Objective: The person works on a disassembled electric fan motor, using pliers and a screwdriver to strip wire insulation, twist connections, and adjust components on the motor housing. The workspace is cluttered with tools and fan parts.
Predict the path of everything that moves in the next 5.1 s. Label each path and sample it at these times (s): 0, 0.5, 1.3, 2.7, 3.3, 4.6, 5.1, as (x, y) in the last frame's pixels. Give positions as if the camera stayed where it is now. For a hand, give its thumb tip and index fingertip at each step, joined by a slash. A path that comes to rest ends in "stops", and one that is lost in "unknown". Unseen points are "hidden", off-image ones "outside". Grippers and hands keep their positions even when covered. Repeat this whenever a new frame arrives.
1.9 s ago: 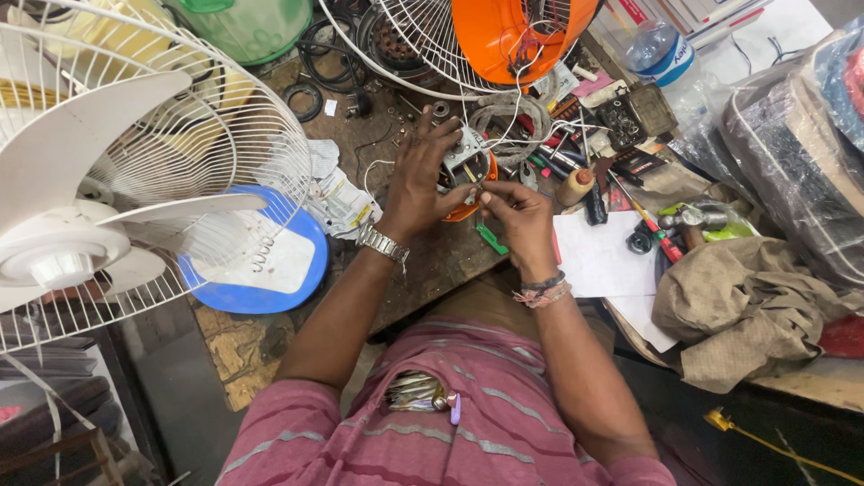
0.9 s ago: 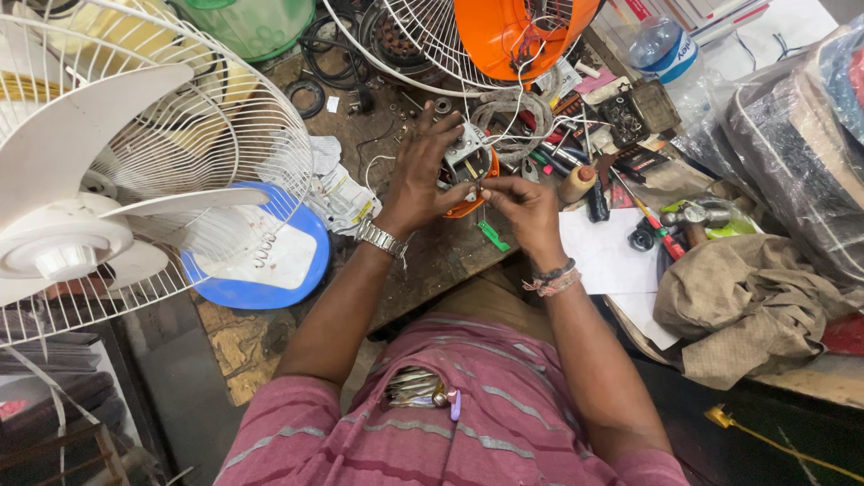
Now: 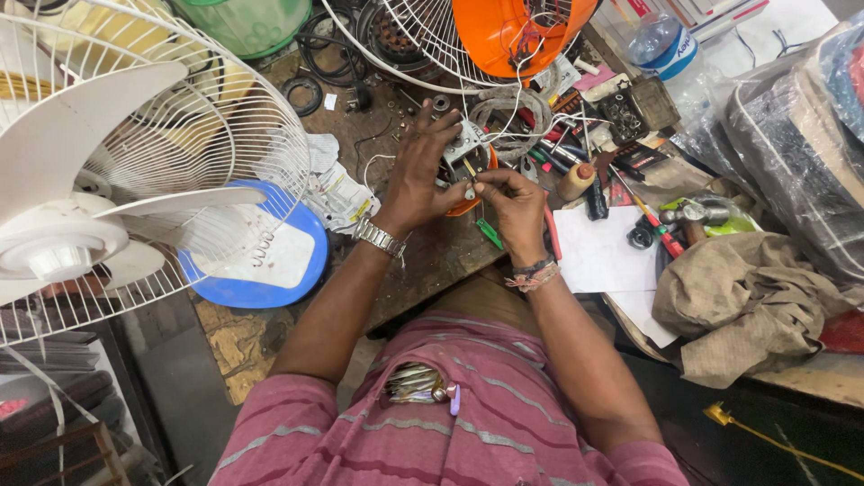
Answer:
left hand: (468, 183)/(458, 128) (471, 184)/(458, 127) (453, 180)/(444, 116) (447, 200)/(446, 190) (462, 203)/(462, 197) (460, 195)/(455, 203) (459, 191)/(452, 190)

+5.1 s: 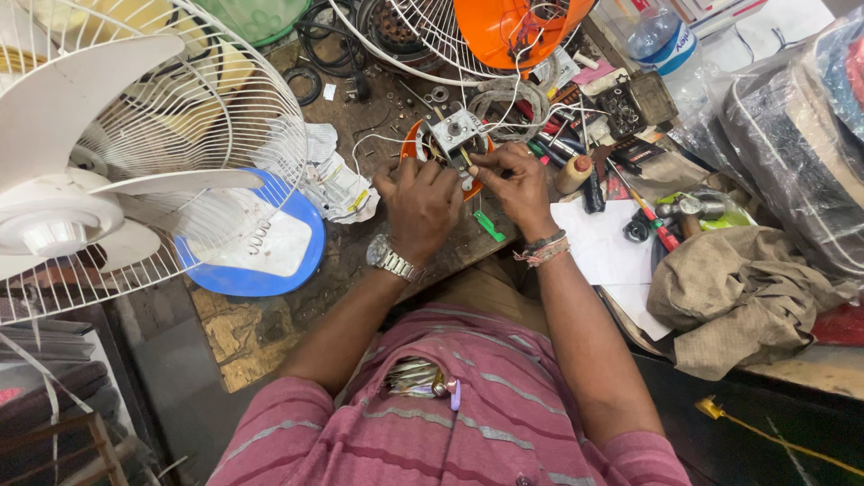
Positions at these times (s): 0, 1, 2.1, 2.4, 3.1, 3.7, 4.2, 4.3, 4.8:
left hand: (459, 181)/(453, 180) (458, 182)/(454, 174) (462, 185)/(457, 178) (464, 184)/(461, 176) (464, 179)/(460, 180) (465, 175)/(464, 174) (465, 174)/(465, 177) (465, 174)/(467, 172) (392, 178)/(387, 172)
right hand: (472, 172)/(475, 156) (473, 173)/(476, 157) (473, 171)/(475, 157) (474, 170)/(476, 156) (478, 175)/(476, 157) (477, 171)/(477, 155) (484, 168)/(480, 152) (487, 169)/(485, 154) (474, 210)/(488, 187)

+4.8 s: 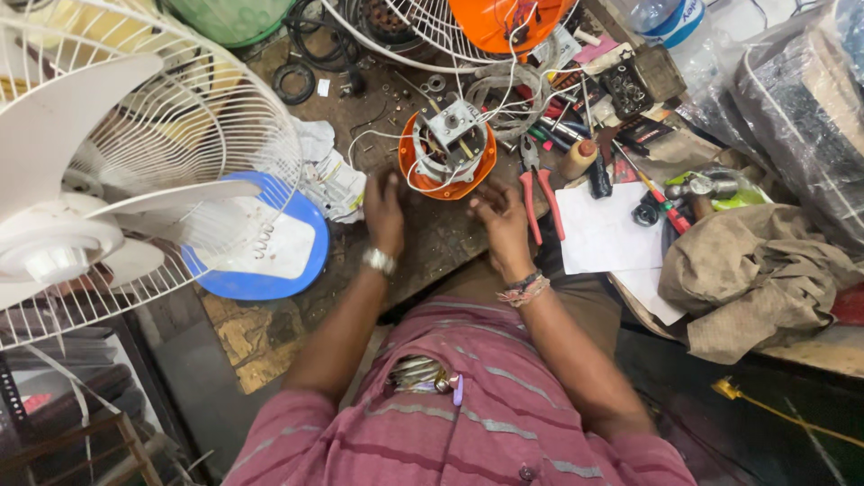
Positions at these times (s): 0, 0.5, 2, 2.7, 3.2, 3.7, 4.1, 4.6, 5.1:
fan motor with orange housing: (447, 149) (465, 152) (471, 147) (471, 147) (455, 150) (458, 137) (458, 137) (468, 141) (461, 143)
left hand: (391, 175)/(387, 169) (421, 173)/(413, 171) (434, 211)/(431, 203) (413, 145)/(408, 138) (417, 173)/(414, 172) (446, 189)/(423, 181) (437, 164)/(423, 134) (460, 163)/(441, 97) (462, 160)/(443, 95)
right hand: (475, 205)/(488, 182) (506, 180)/(517, 155) (449, 226)/(449, 208) (484, 208)/(490, 198) (516, 169)/(519, 160) (488, 198)/(483, 190) (489, 194)/(492, 182) (495, 173)/(494, 161) (484, 153)/(491, 146)

